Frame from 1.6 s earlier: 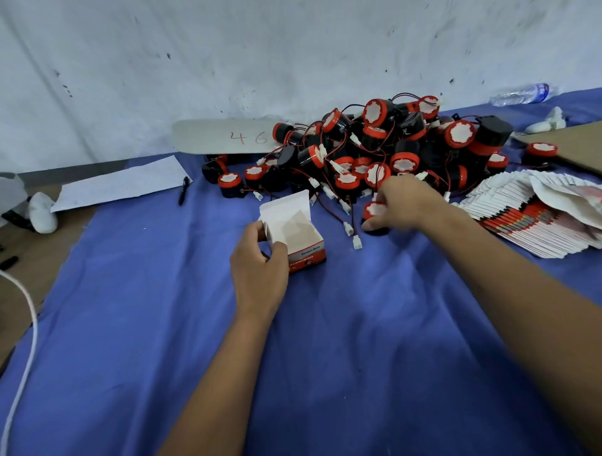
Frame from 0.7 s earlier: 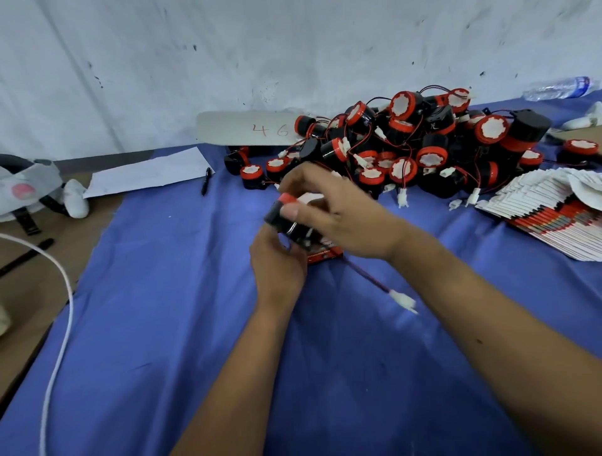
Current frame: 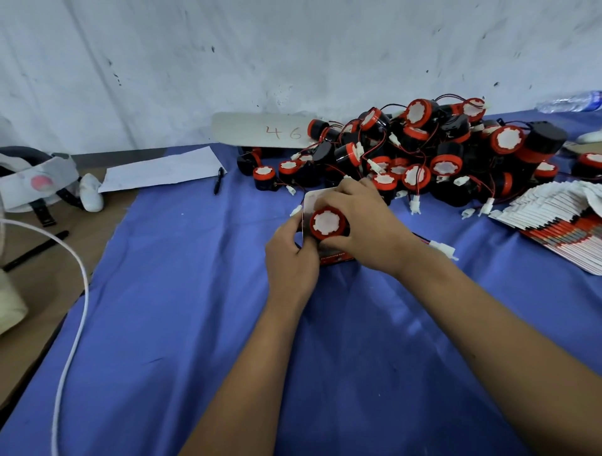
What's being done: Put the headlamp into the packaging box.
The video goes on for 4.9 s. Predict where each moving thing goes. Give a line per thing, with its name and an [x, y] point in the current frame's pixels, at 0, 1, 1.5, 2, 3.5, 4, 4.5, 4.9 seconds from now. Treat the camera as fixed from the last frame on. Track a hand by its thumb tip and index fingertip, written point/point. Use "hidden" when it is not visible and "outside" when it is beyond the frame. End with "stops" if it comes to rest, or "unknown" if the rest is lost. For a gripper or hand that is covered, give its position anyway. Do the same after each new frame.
small red packaging box: [331, 250] [334, 241] [338, 244] [337, 240] [335, 227] stops
left hand: [309, 226]/[319, 210] [318, 232]/[315, 213] [338, 252]/[333, 220] [332, 249]/[317, 210] [332, 248]/[335, 243] [336, 252]/[341, 235] [328, 249]/[336, 236] [333, 252]/[339, 238]
right hand: [318, 239]/[317, 211] [342, 212]/[343, 220] [328, 233]/[339, 219] [331, 229]/[344, 215] [352, 206]/[348, 207] [345, 221]/[336, 217] [343, 213]/[341, 216] [344, 215]/[335, 214]

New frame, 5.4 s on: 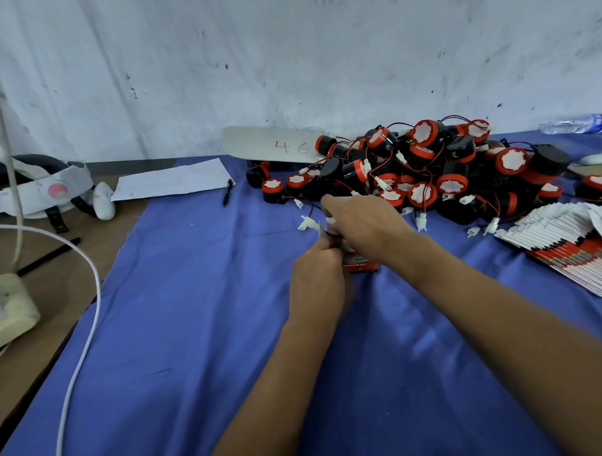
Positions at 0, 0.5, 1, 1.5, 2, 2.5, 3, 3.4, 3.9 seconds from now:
left hand: [334, 262]/[344, 255] [333, 260]/[342, 248] [334, 263]/[343, 249] [336, 261]/[344, 249] [328, 250]/[314, 228] [348, 260]/[323, 224] [349, 260]/[339, 236] [350, 256]/[336, 236] [345, 258]/[337, 237]
right hand: [347, 221]/[335, 214] [321, 212]/[312, 212] [338, 210]/[295, 201] [336, 210]/[328, 211] [343, 225]/[329, 229] [350, 235]/[338, 245] [350, 244]/[339, 235] [348, 247]/[343, 228] [351, 251]/[329, 221]

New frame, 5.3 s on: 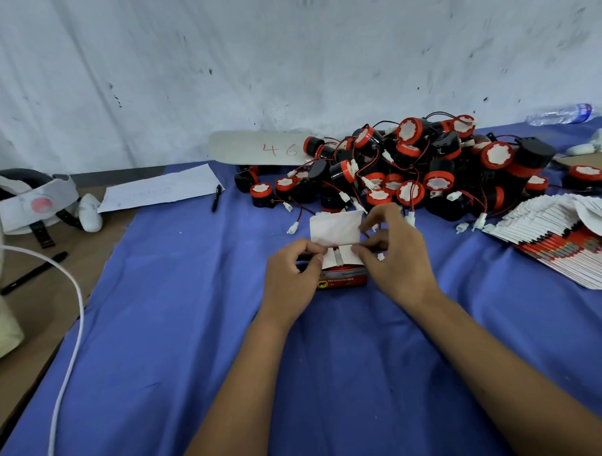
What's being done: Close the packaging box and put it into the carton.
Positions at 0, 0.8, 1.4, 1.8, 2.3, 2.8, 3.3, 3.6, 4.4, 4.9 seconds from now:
left hand: [315, 255]/[325, 254] [307, 257]/[320, 255] [320, 256]/[326, 250] [327, 265]/[326, 255] [329, 271]/[333, 257] [343, 273]/[339, 260] [343, 277]/[320, 239] [338, 256]/[326, 232] [353, 279]/[341, 228] [349, 281]/[344, 231]
right hand: [356, 246]/[364, 223] [345, 259]/[341, 245] [348, 258]/[337, 246] [347, 261]/[342, 252] [347, 264]/[344, 256] [353, 266]/[352, 261] [353, 264]/[359, 266] [351, 251]/[348, 234] [351, 257]/[339, 227] [348, 249]/[339, 225]

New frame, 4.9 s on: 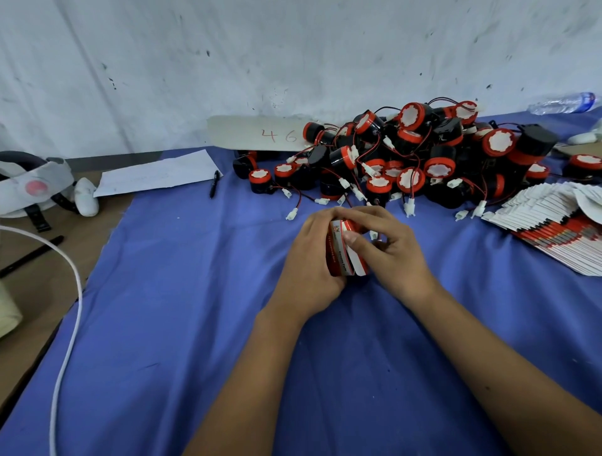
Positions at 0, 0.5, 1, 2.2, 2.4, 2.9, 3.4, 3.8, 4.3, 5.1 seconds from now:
small red packaging box: [347, 248] [346, 246] [334, 241] [329, 239] [328, 243] [331, 246] [320, 248] [320, 248] [322, 246] [330, 246]
left hand: [348, 266]/[344, 216] [368, 268]/[334, 198] [355, 265]/[324, 208] [337, 236]/[317, 219] [316, 230]/[318, 221] [299, 224]/[324, 228] [318, 234]/[316, 227] [307, 234]/[314, 227] [314, 230]/[317, 230] [318, 226]/[326, 203]
right hand: [348, 234]/[339, 210] [352, 231]/[356, 237] [350, 232]/[341, 218] [366, 215]/[353, 236] [362, 215]/[352, 243] [371, 209]/[369, 247] [335, 242]/[331, 225] [338, 240]/[329, 226] [336, 242]/[332, 231] [352, 242]/[342, 231]

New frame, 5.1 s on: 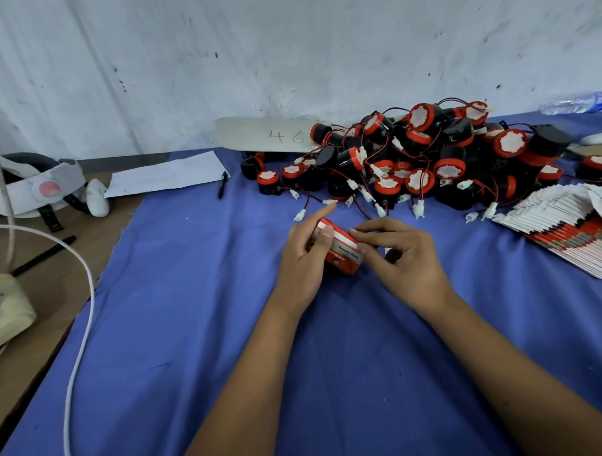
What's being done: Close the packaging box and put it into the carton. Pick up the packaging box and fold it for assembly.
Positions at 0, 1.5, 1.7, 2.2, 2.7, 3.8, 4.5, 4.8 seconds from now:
left hand: [327, 227]/[336, 204] [346, 245]/[339, 230] [340, 249]/[332, 230] [333, 249]/[328, 237] [334, 264]/[329, 245] unknown
right hand: [362, 244]/[351, 233] [342, 259]/[347, 230] [340, 261]/[346, 228] [339, 267]/[349, 238] [338, 263]/[339, 240] unknown

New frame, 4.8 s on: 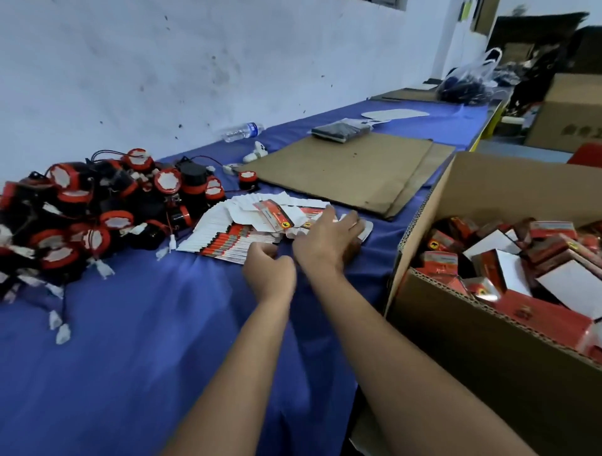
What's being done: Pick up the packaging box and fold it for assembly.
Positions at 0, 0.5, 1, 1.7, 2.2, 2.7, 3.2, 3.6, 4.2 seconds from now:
red and white folding box blank: [315, 224] [284, 214] outside outside outside outside outside outside outside
left hand: [278, 261]/[278, 250] [258, 227]/[270, 234] outside outside outside outside outside outside outside
right hand: [301, 236]/[330, 212] [263, 235]/[307, 211] outside outside outside outside outside outside outside

